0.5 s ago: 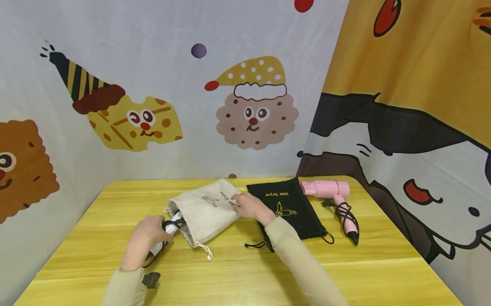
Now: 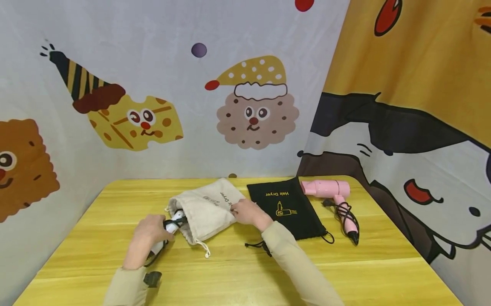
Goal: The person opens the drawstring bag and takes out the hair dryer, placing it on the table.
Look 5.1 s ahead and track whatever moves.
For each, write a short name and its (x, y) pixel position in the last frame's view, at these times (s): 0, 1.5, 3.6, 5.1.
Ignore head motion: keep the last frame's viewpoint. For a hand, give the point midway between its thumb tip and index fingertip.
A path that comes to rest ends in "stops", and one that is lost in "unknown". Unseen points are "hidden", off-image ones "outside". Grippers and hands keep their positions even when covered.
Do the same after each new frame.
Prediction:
left hand: (169, 233) (159, 234) stops

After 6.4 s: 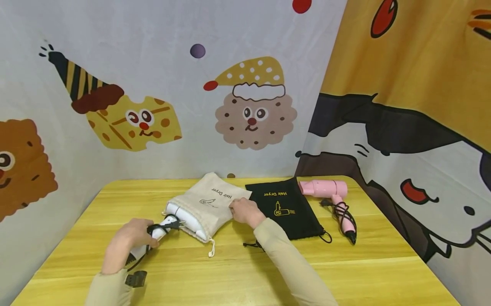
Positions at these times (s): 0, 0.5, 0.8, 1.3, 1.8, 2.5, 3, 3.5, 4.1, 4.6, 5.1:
white hair dryer: (175, 220) (176, 221) (176, 221) (177, 221) (178, 221) (179, 221) (183, 221) (186, 218) (186, 219) (185, 220) (187, 228)

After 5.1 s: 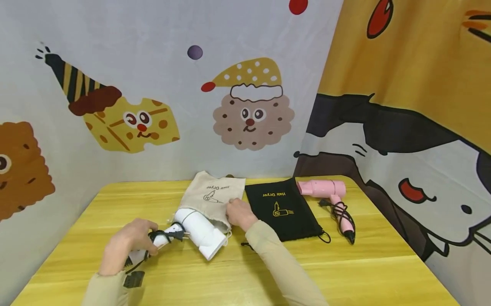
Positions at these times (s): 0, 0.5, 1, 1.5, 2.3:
white hair dryer: (186, 229) (183, 230) (184, 223) (172, 208) hidden
beige drawstring bag: (213, 198) (214, 198) (216, 196) (214, 213) hidden
left hand: (159, 240) (155, 246) (154, 244) (151, 227) unknown

